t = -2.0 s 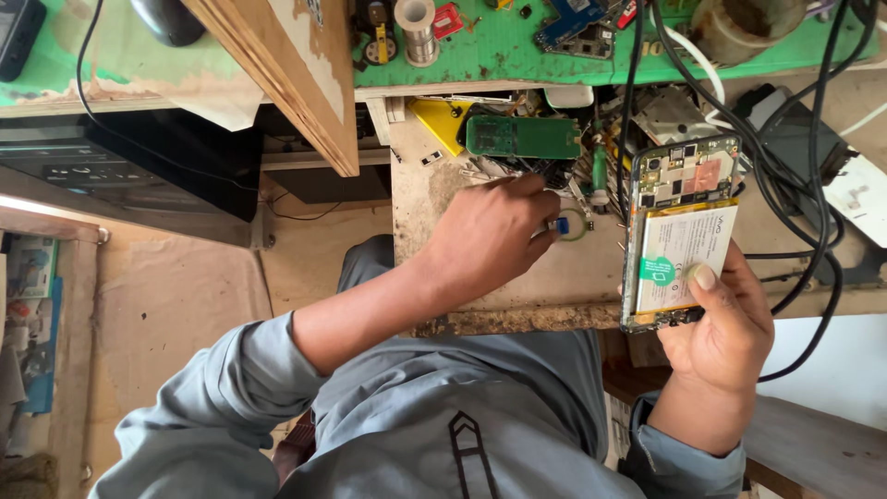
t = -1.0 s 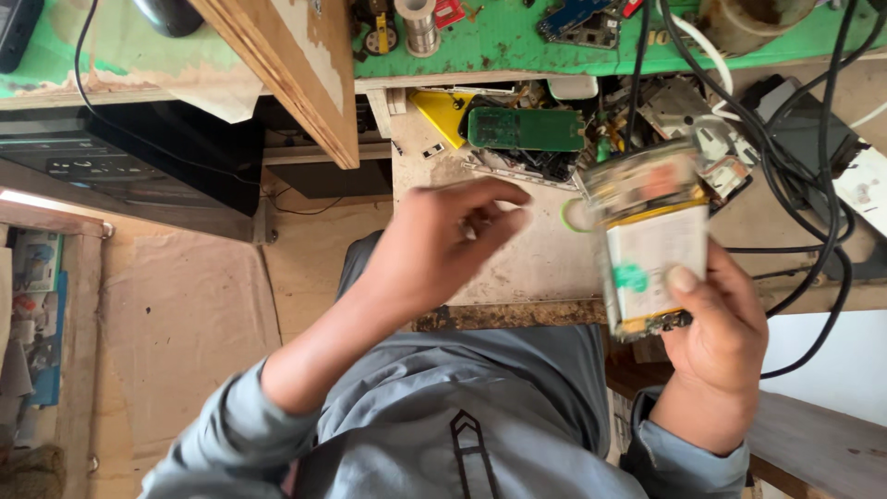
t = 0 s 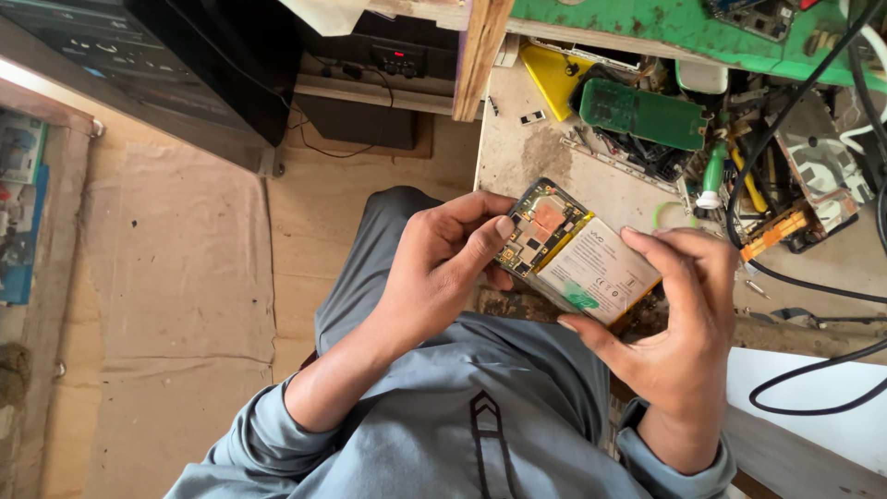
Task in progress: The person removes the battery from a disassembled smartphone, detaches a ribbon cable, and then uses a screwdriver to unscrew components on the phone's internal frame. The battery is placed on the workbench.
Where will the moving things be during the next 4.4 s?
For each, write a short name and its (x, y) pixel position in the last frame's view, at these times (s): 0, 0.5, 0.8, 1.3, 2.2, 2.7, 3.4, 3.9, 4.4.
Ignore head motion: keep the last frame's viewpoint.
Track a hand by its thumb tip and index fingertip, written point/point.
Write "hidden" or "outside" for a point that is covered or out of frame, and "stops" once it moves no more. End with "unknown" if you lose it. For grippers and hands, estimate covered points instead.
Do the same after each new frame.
disassembled smartphone with exposed battery: (579, 258) (637, 233) (649, 224) (679, 242) (723, 254) (702, 241) (685, 223) (687, 216) (694, 215)
left hand: (514, 222)/(535, 219) (572, 205)/(584, 202) (581, 199)/(591, 194) (657, 258)/(646, 267) (705, 248)/(668, 268) (683, 229)/(683, 247) (657, 243)/(656, 243) (660, 245)/(663, 232) (662, 269)/(669, 235)
right hand: (562, 318)/(638, 240) (622, 274)/(677, 221) (636, 263)/(706, 203) (686, 270)/(673, 244) (764, 257)/(731, 237) (744, 263)/(710, 232) (708, 270)/(686, 230) (704, 276)/(692, 211) (708, 271)/(696, 204)

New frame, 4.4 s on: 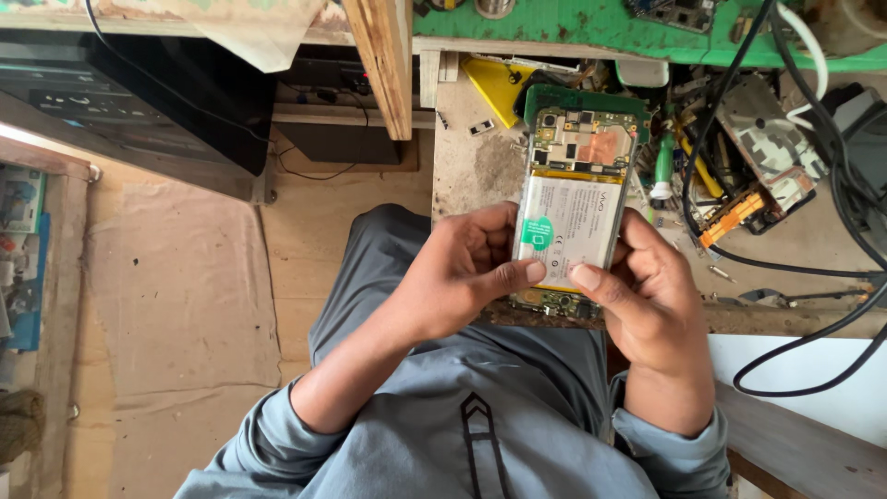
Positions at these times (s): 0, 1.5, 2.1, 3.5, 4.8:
disassembled smartphone with exposed battery: (571, 216) (612, 226) (577, 262) (577, 308) (580, 320)
left hand: (542, 270)/(553, 237) (566, 284)/(568, 262) (549, 263)/(548, 266) (552, 298)/(543, 305) (538, 341)/(534, 320)
right hand: (585, 268)/(580, 205) (636, 235)/(628, 208) (612, 270)/(602, 238) (614, 311)/(599, 288) (598, 335)/(580, 320)

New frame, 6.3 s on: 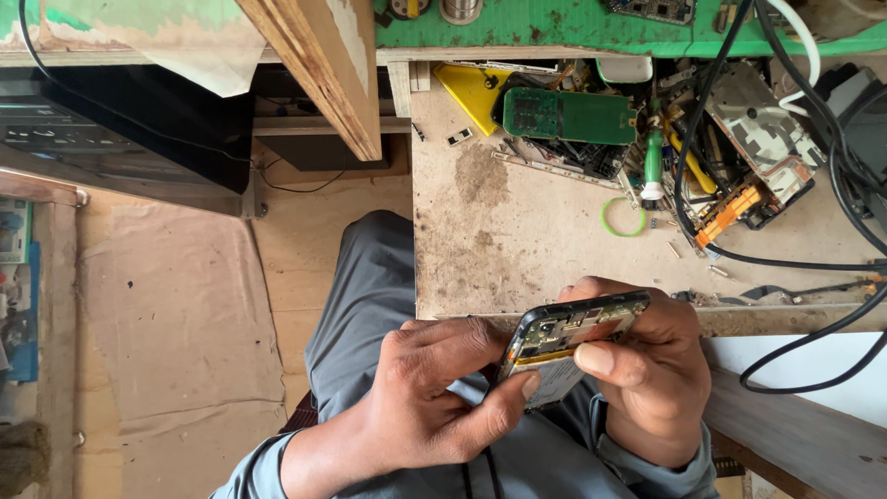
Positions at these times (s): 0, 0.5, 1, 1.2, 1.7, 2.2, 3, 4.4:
disassembled smartphone with exposed battery: (565, 351) (545, 332) (533, 286) (536, 259) (531, 258) (539, 286) (551, 284) (532, 265)
left hand: (525, 381)/(510, 366) (516, 338)/(503, 339) (497, 281)/(510, 278) (498, 260)/(521, 250) (498, 289)/(516, 261) (529, 322)/(538, 273) (542, 318)/(550, 272) (522, 289)/(528, 250)
right hand: (600, 357)/(578, 346) (580, 328)/(563, 303) (579, 298)/(554, 263) (580, 282)/(561, 251) (568, 282)/(557, 258) (572, 306)/(557, 281) (589, 308)/(567, 290) unknown

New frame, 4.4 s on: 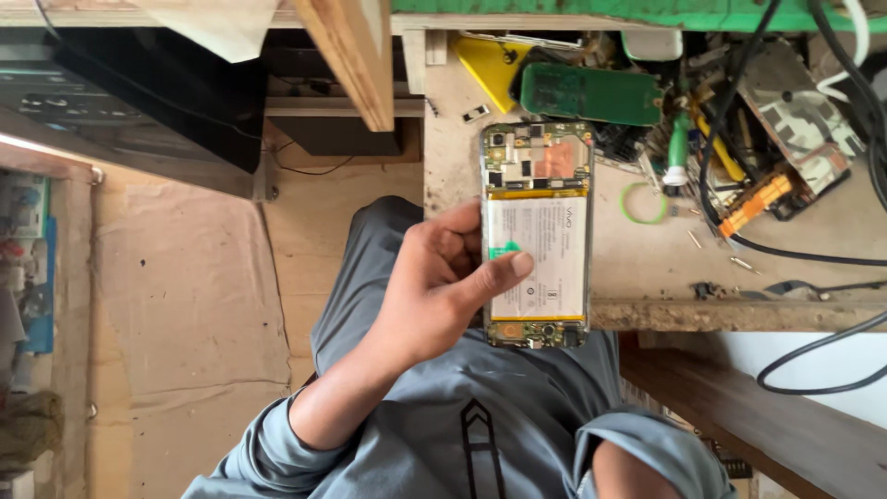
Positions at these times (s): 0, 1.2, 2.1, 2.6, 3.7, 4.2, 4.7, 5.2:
disassembled smartphone with exposed battery: (536, 236) (552, 215) (566, 220) (559, 218) (569, 230) (572, 246) (587, 246) (582, 259)
left hand: (525, 261)/(533, 221) (526, 298)/(536, 225) (527, 309)/(538, 246) (522, 311)/(544, 226) (533, 337)/(554, 238) (528, 358)/(550, 260) (541, 330)/(554, 277) (543, 344)/(555, 287)

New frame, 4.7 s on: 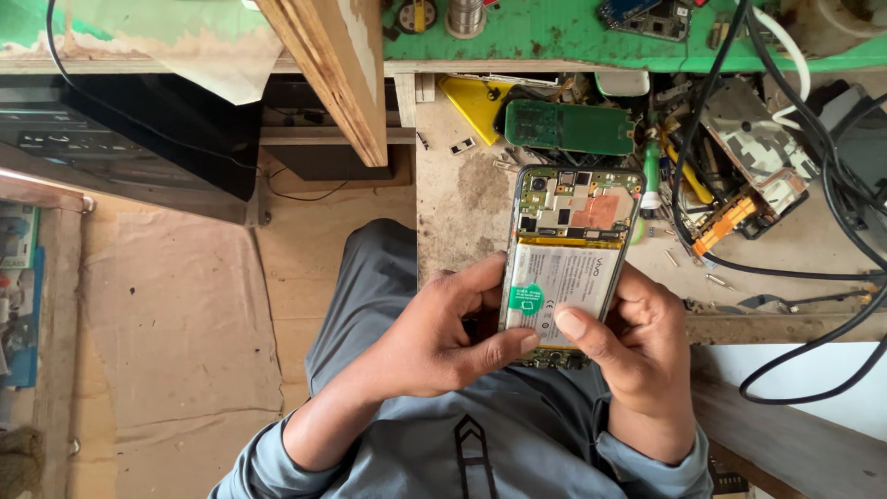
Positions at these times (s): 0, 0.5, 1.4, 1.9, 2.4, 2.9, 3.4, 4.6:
disassembled smartphone with exposed battery: (568, 266) (564, 278) (550, 267) (552, 276) (543, 310) (518, 324) (520, 327) (516, 335)
left hand: (529, 343)/(539, 295) (531, 356)/(541, 304) (517, 339)/(524, 299) (511, 340)/(521, 305) (495, 322)/(523, 289) (486, 297)/(505, 291) (494, 299)/(474, 322) (463, 308)/(484, 318)
right hand: (572, 314)/(561, 275) (592, 311)/(584, 280) outside/(832, 456) (599, 274)/(594, 232) (583, 296)/(578, 279) (557, 310)/(553, 299) (556, 286)/(549, 277) (526, 292)/(534, 276)

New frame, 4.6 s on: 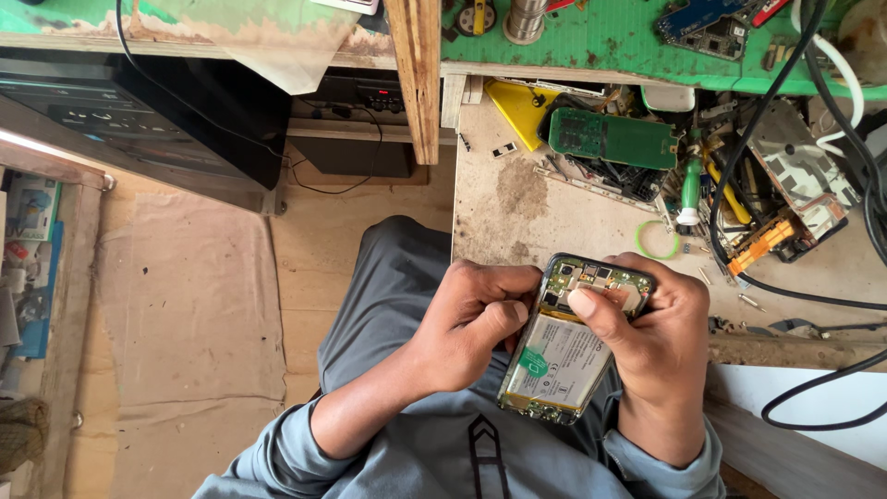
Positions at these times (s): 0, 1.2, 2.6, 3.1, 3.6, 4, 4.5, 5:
disassembled smartphone with exposed battery: (570, 340) (557, 350) (548, 342) (546, 347) stops
left hand: (520, 309)/(539, 320) (544, 297)/(538, 319) (536, 291)/(516, 314) (535, 299)/(498, 320) (542, 307)/(513, 323) (545, 313)/(513, 326) stops
right hand: (581, 298)/(587, 282) (635, 294)/(598, 248) unknown

